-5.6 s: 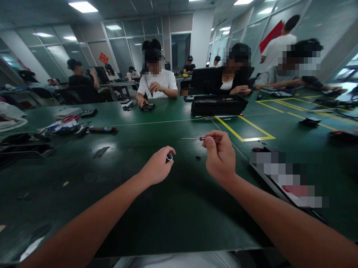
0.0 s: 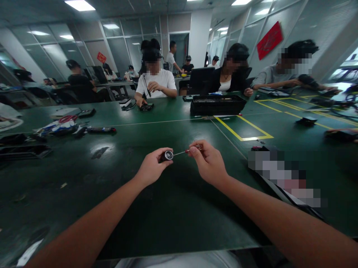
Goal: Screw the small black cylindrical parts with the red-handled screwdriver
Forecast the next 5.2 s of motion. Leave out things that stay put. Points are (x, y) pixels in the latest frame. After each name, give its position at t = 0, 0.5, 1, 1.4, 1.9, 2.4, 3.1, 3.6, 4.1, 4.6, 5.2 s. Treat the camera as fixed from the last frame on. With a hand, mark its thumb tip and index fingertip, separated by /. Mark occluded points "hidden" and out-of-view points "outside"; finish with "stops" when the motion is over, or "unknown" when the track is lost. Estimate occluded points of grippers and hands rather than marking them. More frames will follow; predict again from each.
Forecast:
right hand: (191, 148)/(189, 148) (186, 150)/(194, 159) (188, 151)/(186, 155) (192, 146)/(188, 148) (195, 142)/(191, 147) (190, 148)/(187, 150) (190, 148)/(187, 150) (189, 149)/(186, 150) (189, 149)/(186, 151) stops

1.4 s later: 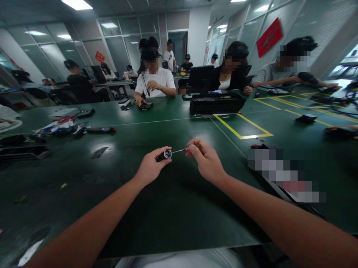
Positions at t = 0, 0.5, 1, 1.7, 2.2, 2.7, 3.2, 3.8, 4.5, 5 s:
black cylinder with silver rim: (165, 155) (167, 155) (167, 156) (166, 155) (166, 156) (166, 155) (166, 155) (166, 156) (161, 150) (158, 159)
small round insert cap: (168, 154) (169, 153) (170, 155) (169, 154) (169, 154) (169, 153) (169, 154) (170, 154) (171, 164) (171, 164)
left hand: (171, 160)/(172, 148) (171, 159)/(173, 147) (171, 159)/(174, 149) (170, 158)/(173, 148) (169, 159)/(173, 148) (169, 159)/(173, 148) (170, 159)/(173, 148) (171, 160)/(173, 149) (167, 153)/(165, 141) (165, 163)/(167, 159)
right hand: (191, 145)/(188, 147) (195, 141)/(191, 146) (190, 147)/(187, 149) (189, 147)/(186, 149) (188, 148)/(186, 149) (189, 148)/(186, 150) (192, 146)/(189, 148) (191, 146)/(188, 149) (196, 144)/(196, 137) (195, 143)/(194, 139)

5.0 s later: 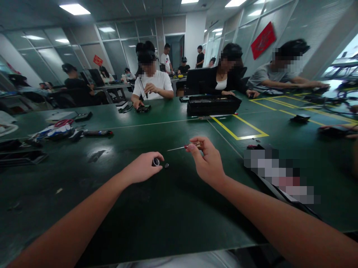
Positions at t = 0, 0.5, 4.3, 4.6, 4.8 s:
black cylinder with silver rim: (155, 162) (162, 161) hidden (24, 163) (70, 152)
left hand: (162, 166)/(164, 161) (170, 165)/(170, 165) unknown
right hand: (190, 145)/(189, 141) (189, 146)/(188, 143) (182, 151)/(182, 148) (181, 151)/(181, 151) (182, 151)/(180, 153)

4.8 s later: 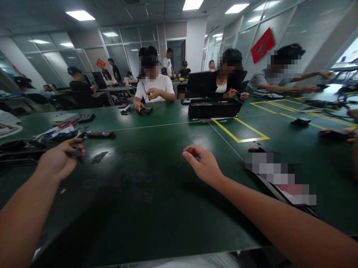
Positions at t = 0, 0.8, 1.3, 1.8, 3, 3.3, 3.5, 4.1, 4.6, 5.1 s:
black cylinder with silver rim: (75, 153) (163, 159) (164, 160) (164, 162) (167, 159) stops
left hand: (78, 151)/(80, 143) (167, 165)/(170, 153) (167, 166)/(169, 155) (167, 168)/(170, 156) (170, 166)/(172, 154) stops
right hand: (184, 153)/(183, 154) (188, 152)/(185, 150) (184, 154)/(184, 154) (182, 156)/(191, 164) (193, 145)/(190, 148) (190, 149)/(186, 149) (183, 154)/(193, 164) (185, 155)/(183, 158) (190, 148)/(187, 149) (193, 145)/(189, 147)

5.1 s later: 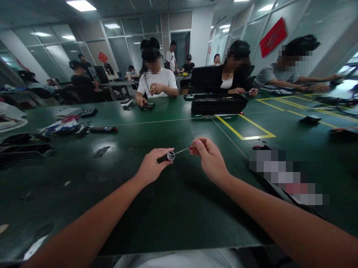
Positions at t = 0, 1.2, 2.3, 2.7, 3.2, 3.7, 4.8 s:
red-handled screwdriver: (191, 148) (187, 153) (190, 148) (187, 153) (187, 152) (187, 152) (198, 140)
small round insert cap: (171, 156) (171, 156) (171, 155) (171, 155) (170, 155) (169, 155) (204, 166)
right hand: (196, 141)/(192, 143) (190, 151)/(186, 143) (195, 141)/(191, 143) (187, 148)/(197, 159) (188, 151)/(186, 150) (189, 150)/(186, 150) (204, 135)/(202, 137)

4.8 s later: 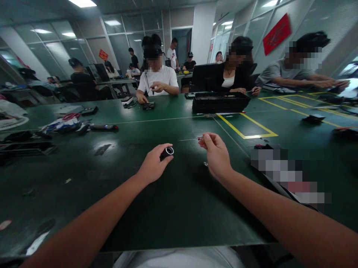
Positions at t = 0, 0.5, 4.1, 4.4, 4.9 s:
black cylinder with silver rim: (167, 153) (193, 165) hidden hidden hidden
left hand: (171, 156)/(172, 145) (199, 170)/(200, 165) unknown

